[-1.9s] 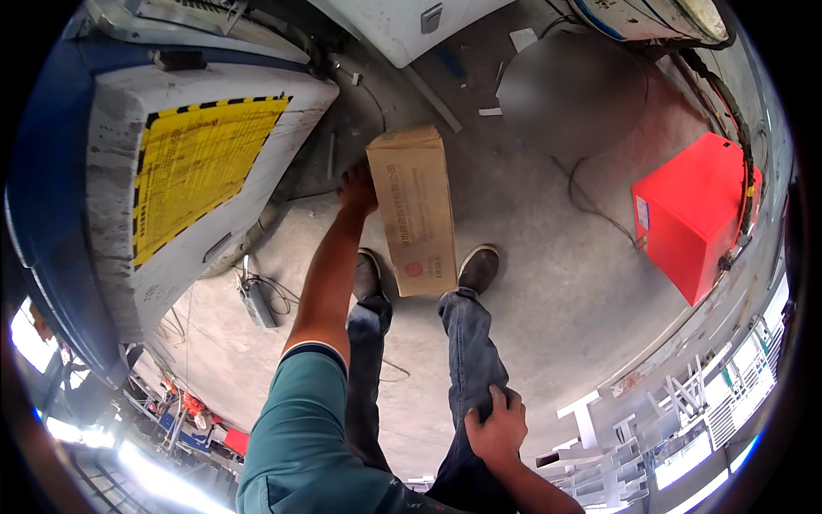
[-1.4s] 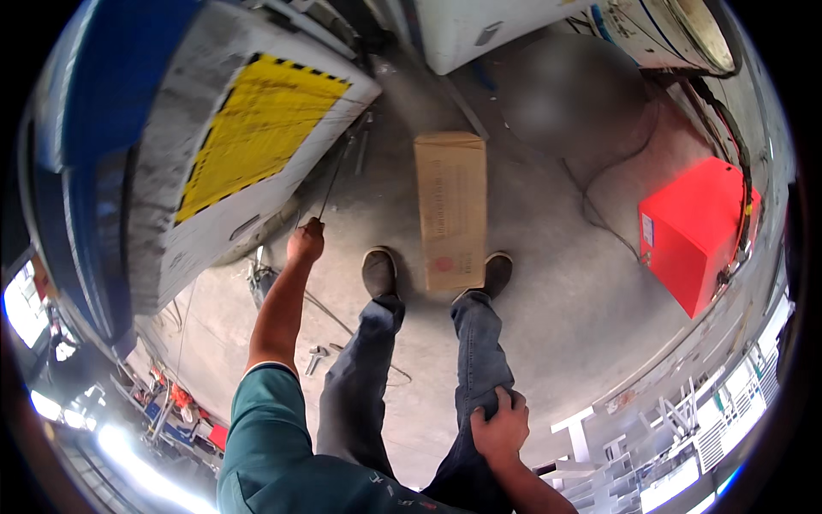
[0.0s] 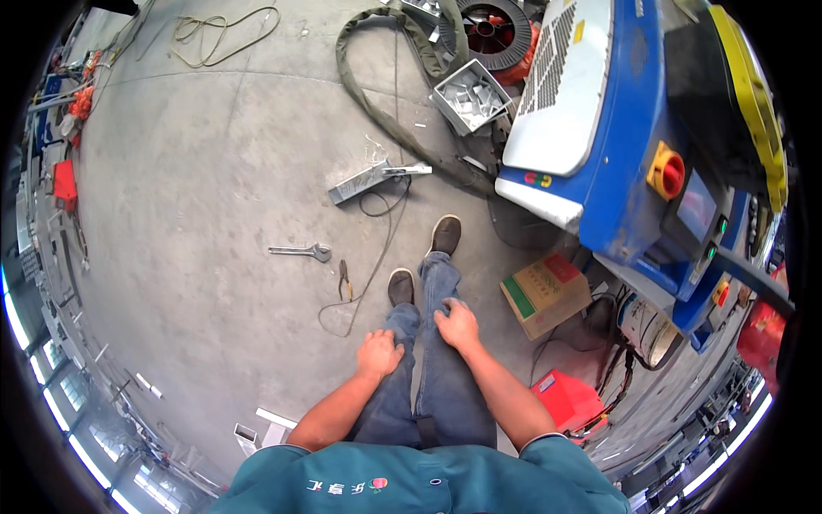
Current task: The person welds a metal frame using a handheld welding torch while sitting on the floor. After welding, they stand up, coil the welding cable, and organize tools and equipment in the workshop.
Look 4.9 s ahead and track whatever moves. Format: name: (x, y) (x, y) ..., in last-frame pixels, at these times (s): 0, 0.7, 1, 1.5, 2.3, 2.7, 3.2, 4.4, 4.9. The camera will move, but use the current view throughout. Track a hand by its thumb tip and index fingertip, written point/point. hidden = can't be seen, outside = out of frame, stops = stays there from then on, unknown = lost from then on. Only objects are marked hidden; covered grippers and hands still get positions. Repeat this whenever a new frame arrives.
silver ground clamp: (407, 170) (407, 170) (407, 170) (391, 212) (359, 116) (301, 70) (284, 78) hidden hidden
thin grey ground cable: (383, 251) (383, 251) (383, 251) (383, 251) (403, 245) (363, 224) (444, 240) (467, 231) (223, 486)
short metal channel piece: (358, 184) (358, 184) (358, 184) (360, 205) (362, 159) stops
left hand: (400, 348)/(391, 336) (392, 254)/(397, 241) (370, 232)/(379, 227) (373, 195)/(380, 183) (352, 141)/(368, 145) (293, 97)/(315, 90) (282, 113)/(296, 103) (22, 267)/(40, 243) unknown
right hand: (437, 313)/(446, 300) (406, 210)/(414, 191) (414, 187)/(411, 174) (400, 229)/(410, 230) (408, 127)/(411, 140) (333, 193)/(324, 186) (441, 131)/(401, 139) unknown

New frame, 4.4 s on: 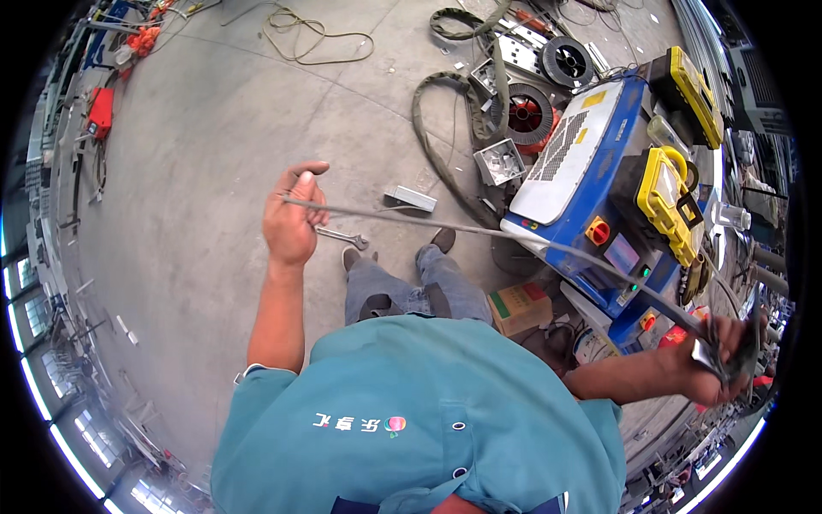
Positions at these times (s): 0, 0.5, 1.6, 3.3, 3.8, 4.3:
silver ground clamp: (714, 352) (580, 342) (639, 310) (523, 125) outside outside
thin grey ground cable: (501, 234) (295, 385) (315, 354) (210, 87) (202, 4) outside
left hand: (305, 173)/(328, 169) (51, 376)/(54, 369) (54, 362)/(54, 345) unknown
right hand: (735, 379)/(759, 323) (617, 356)/(626, 292) (644, 316)/(648, 260) (534, 124)/(530, 98) outside outside

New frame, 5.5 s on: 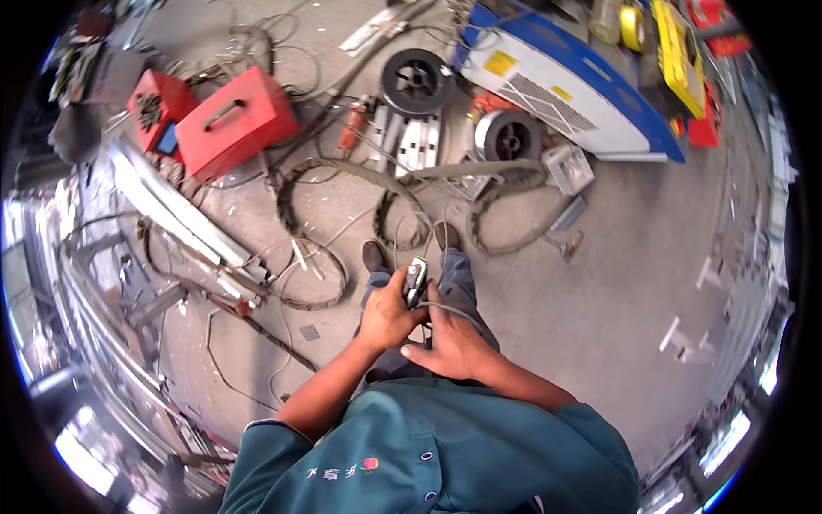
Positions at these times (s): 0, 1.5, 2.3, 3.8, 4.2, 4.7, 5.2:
silver ground clamp: (416, 279) (374, 150) (336, 161) (387, 168) (383, 143) (432, 130) (465, 136)
thin grey ground cable: (443, 308) (393, 159) (358, 168) (422, 168) (406, 156) (450, 157) (449, 174)
olive-sleeved welding hose: (478, 231) (494, 206) (456, 203) (470, 179) stops
left hand: (428, 309)/(409, 264) (386, 155)/(378, 138) (332, 163)/(335, 146) (407, 174)/(390, 164) (387, 137)/(389, 131) (457, 132)/(444, 122) (479, 151)/(466, 132)
right hand: (406, 351)/(437, 284) (474, 235)/(490, 222) (461, 215)/(469, 204) (455, 199)/(458, 194) (469, 183)/(473, 181) (464, 193)/(464, 188) (466, 192)/(466, 186)

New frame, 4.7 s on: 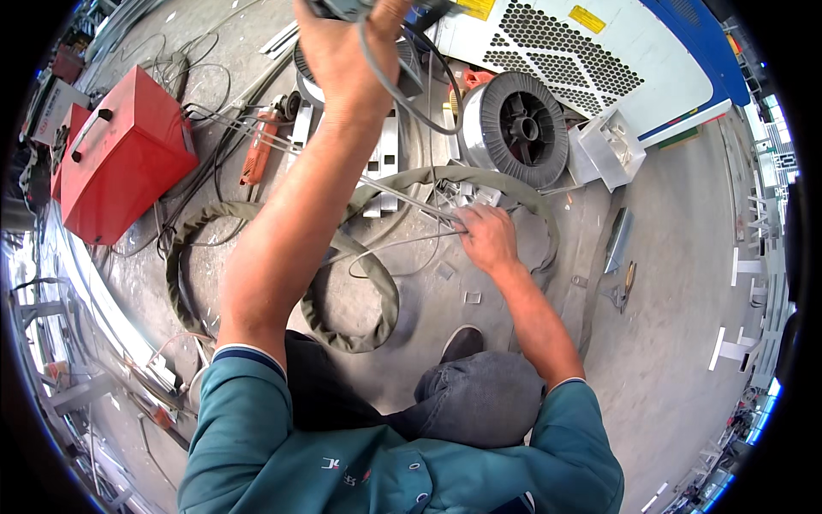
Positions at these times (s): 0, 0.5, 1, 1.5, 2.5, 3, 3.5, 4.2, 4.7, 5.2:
silver ground clamp: (344, 8) (442, 78) (380, 247) hidden hidden (365, 318) (283, 368) (193, 416) hidden hidden
thin grey ground cable: (417, 122) (425, 178) (423, 221) (407, 229) (413, 230) (392, 228) (302, 284) (277, 259) (268, 386) (402, 298)
olive-sleeved welding hose: (443, 173) (443, 173) (443, 173) (443, 173) (334, 257) (322, 227) stops
left hand: outside (481, 105)/(443, 74) (389, 245)/(392, 234) (397, 207)/(396, 196) (404, 275)/(424, 249) (352, 325)/(353, 310) (119, 436)/(115, 433) (200, 428)/(202, 424) (333, 504)/(336, 507) (327, 410)/(327, 407)
right hand: (459, 225)/(458, 213) (464, 220)/(462, 207) (456, 223)/(453, 213) (446, 242)/(449, 234) (455, 190)/(461, 186) (466, 180)/(471, 177) (461, 163)/(465, 163) (411, 252)/(401, 216) (447, 349)/(441, 347) (447, 257)/(433, 227)

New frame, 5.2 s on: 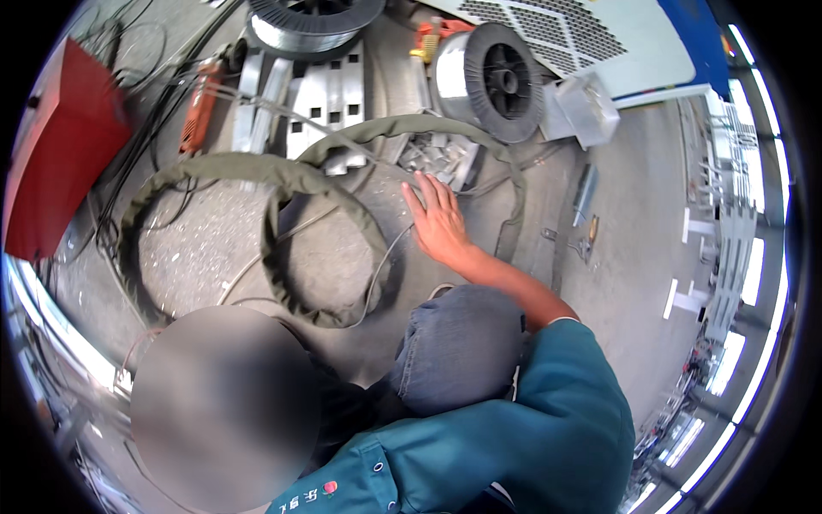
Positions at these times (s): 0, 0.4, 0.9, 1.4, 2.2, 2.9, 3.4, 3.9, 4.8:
thin grey ground cable: (381, 267) (382, 189) (346, 332) (347, 188) (367, 145) (394, 170) (366, 187) (390, 191) (327, 427)
olive-sleeved welding hose: (321, 182) (321, 182) (253, 223) (227, 243) (206, 270) (299, 188) stops
left hand: (308, 395)/(307, 392) (265, 357)/(253, 338) (212, 284)/(213, 281) (267, 313)/(235, 285) (163, 321)/(145, 314) (278, 266)/(269, 241) (269, 255)/(262, 233) (246, 423)/(244, 412) outside
right hand: (422, 217)/(408, 184) (433, 228)/(420, 201) (390, 258)/(374, 226) (383, 221)/(383, 190) (416, 173)/(422, 162) (418, 186)/(426, 183) (416, 206)/(420, 204) (450, 219)/(447, 196) (651, 332)/(647, 335)

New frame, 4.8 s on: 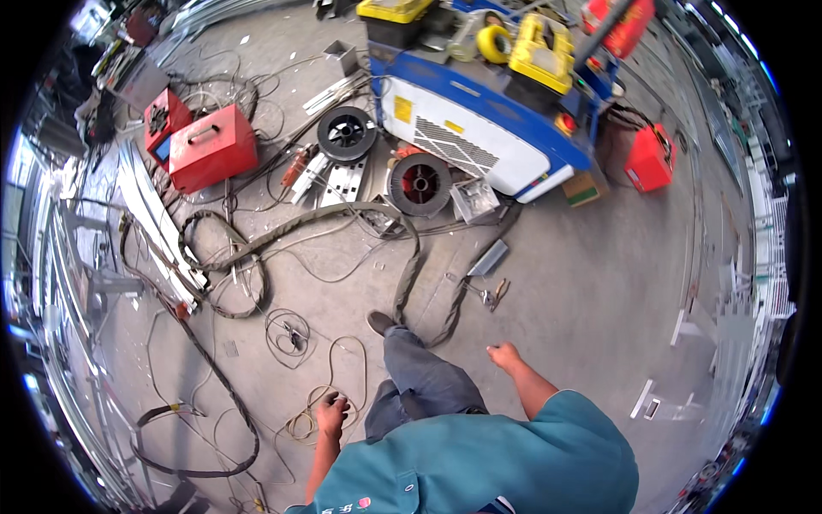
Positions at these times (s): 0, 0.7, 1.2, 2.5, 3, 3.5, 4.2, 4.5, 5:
thin grey ground cable: (288, 332) (288, 332) (288, 332) (520, 216) (505, 222) (520, 214) (526, 210) hidden hidden
left hand: (343, 399)/(338, 392) (492, 366)/(478, 359) (561, 268)/(548, 266) (528, 237)/(526, 233) (478, 224)/(470, 218) (515, 216)/(509, 208) (523, 172)/(515, 165) (530, 171)/(521, 164) (541, 173)/(532, 166)
right hand: (486, 345)/(489, 350) (581, 320)/(580, 320) (603, 250)/(599, 250) (530, 210)/(527, 210) (530, 212)/(526, 212) (529, 211)/(526, 213) (568, 158)/(565, 156) stops

